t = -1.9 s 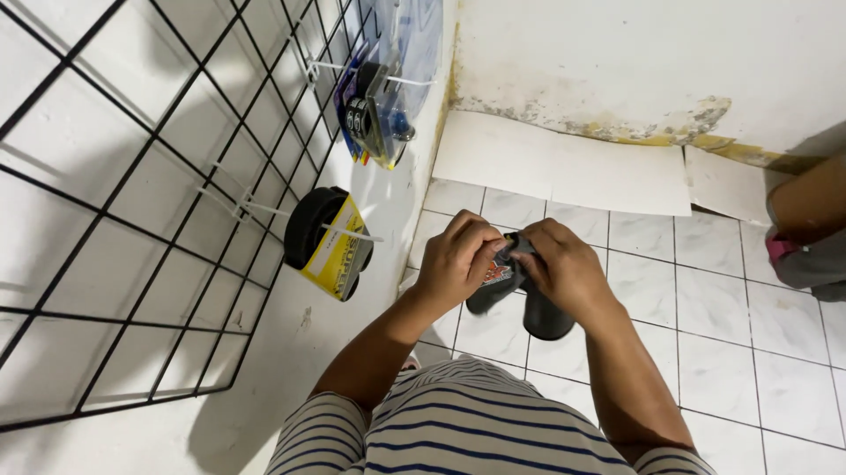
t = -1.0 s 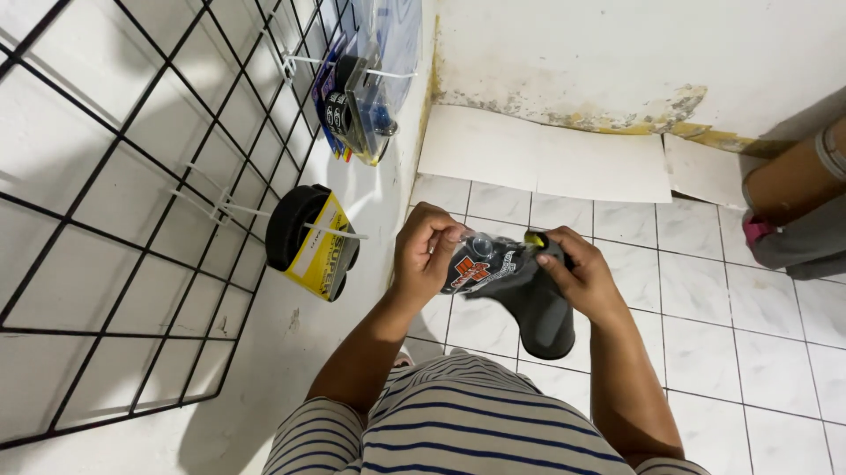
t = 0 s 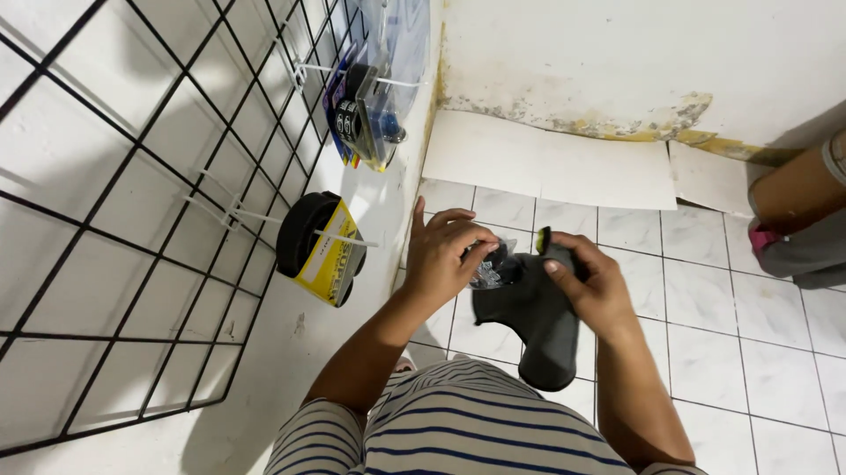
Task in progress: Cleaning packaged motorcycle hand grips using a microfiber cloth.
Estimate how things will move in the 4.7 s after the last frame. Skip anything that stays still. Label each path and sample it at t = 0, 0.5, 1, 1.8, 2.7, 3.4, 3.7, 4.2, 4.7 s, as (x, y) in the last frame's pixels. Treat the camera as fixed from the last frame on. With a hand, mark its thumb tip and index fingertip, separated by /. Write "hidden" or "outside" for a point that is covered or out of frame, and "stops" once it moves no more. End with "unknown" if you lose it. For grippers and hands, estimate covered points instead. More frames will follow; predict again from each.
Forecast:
black hand grips in clear plastic bag with orange logo: (493, 268) (504, 275) (488, 249) (487, 257) (500, 261) (491, 260) (492, 256) (488, 254) (485, 251)
gray and yellow microfiber cloth: (535, 310) (527, 311) (531, 305) (500, 289) (539, 290) (491, 294) (491, 292) (485, 298) (492, 288)
left hand: (495, 247)/(492, 242) (506, 252)/(503, 245) (484, 232)/(481, 229) (463, 232)/(468, 232) (478, 232)/(482, 232) (483, 241)/(489, 244) (482, 237)/(488, 236) (491, 239)/(496, 238) (466, 221)/(472, 220)
right hand: (543, 268)/(544, 242) (517, 255)/(516, 249) (552, 275)/(559, 250) (509, 275)/(525, 249) (568, 282)/(561, 248) (504, 263)/(510, 255) (520, 255)/(522, 252) (494, 255)/(502, 234) (514, 246)/(522, 240)

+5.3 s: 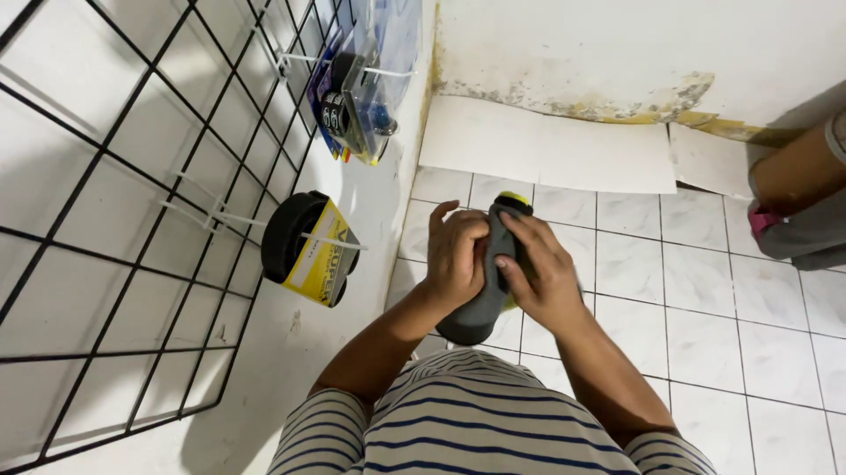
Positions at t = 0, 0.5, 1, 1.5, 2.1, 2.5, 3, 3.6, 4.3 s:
black hand grips in clear plastic bag with orange logo: hidden hidden (484, 245) (494, 243) (487, 237) (491, 244) (532, 227) (527, 183) (490, 186)
gray and yellow microfiber cloth: (489, 277) (493, 286) (492, 286) (515, 283) (587, 294) (519, 280) (554, 285) (543, 283) (526, 293)
left hand: (487, 231)/(489, 235) (490, 234)/(495, 237) (472, 224)/(478, 227) (450, 219)/(457, 219) (408, 199)/(417, 202) (418, 213)/(427, 216) (446, 188)/(459, 166) (540, 233)/(510, 183) (507, 226)/(471, 200)
right hand: (499, 257)/(506, 219) (510, 243)/(510, 229) (506, 247)/(511, 229) (549, 244)/(555, 229) (622, 272)/(616, 247) (565, 248)/(561, 219) (631, 208)/(603, 210) (600, 199)/(579, 193) (542, 235)/(569, 206)

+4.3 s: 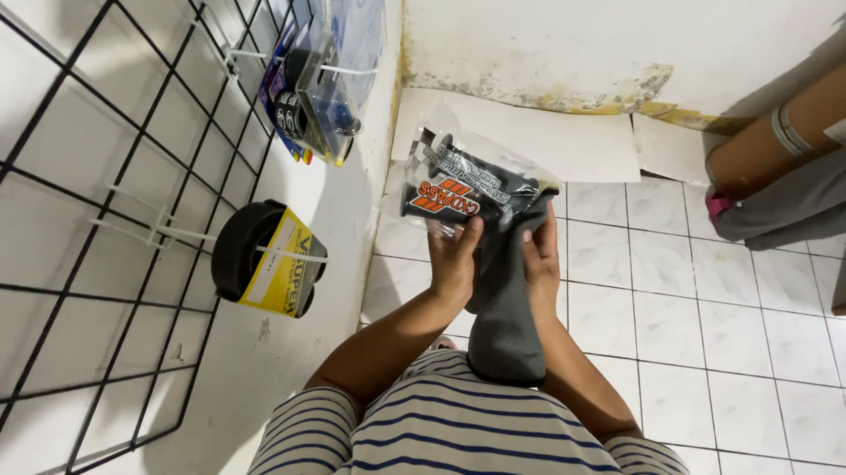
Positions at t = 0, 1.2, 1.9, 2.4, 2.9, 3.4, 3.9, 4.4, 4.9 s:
black hand grips in clear plastic bag with orange logo: (469, 182) (475, 178) (460, 171) (456, 182) (513, 237) (496, 252) (496, 267) (521, 220) (519, 224)
gray and yellow microfiber cloth: (506, 290) (493, 273) (485, 274) (492, 282) (581, 215) (556, 239) (559, 276) (543, 275) (540, 281)
left hand: (487, 223)/(450, 196) (481, 215)/(449, 189) (465, 203)/(433, 187) (468, 215)/(436, 188) (490, 270)/(486, 215) (475, 288)/(482, 234) (461, 280)/(487, 233) (478, 242)/(463, 186) (476, 244)/(468, 219)
right hand: (522, 232)/(548, 202) (499, 234)/(521, 208) (511, 263)/(514, 231) (547, 240)/(540, 233) (604, 196)/(607, 177) (537, 238)/(527, 197) (559, 233)/(549, 228) (588, 222)/(583, 197) (574, 229)/(563, 220)

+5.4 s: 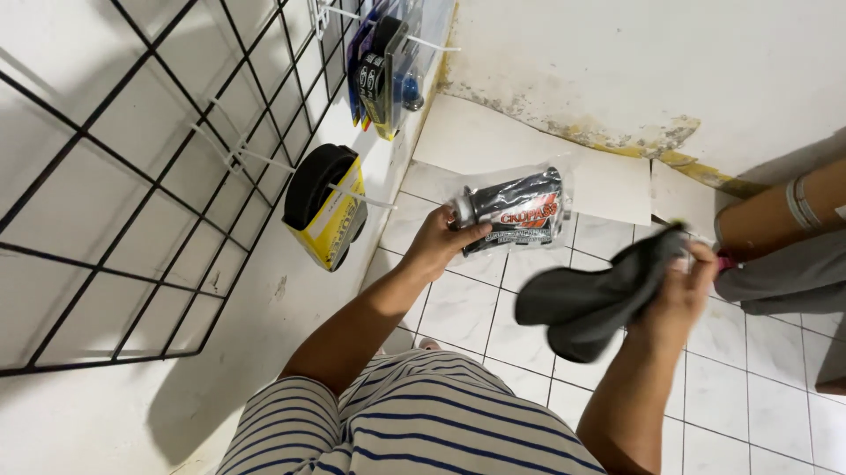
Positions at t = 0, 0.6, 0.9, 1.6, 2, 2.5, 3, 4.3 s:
gray and yellow microfiber cloth: (601, 293) (522, 243) (486, 271) (519, 265) (515, 253) (514, 255) (497, 270) (509, 259)
left hand: (491, 230)/(482, 213) (501, 238)/(493, 229) (487, 229)/(480, 228) (501, 248)/(493, 239) (496, 249)/(491, 237) (486, 238)/(476, 242) (479, 230)/(471, 240) (472, 246)/(463, 251)
right hand: (677, 256)/(684, 250) (500, 275)/(523, 217) (470, 295)/(496, 235) (512, 260)/(541, 212) (501, 246)/(518, 187) (506, 255)/(532, 214) (497, 270)/(519, 228) (500, 264)/(521, 213)

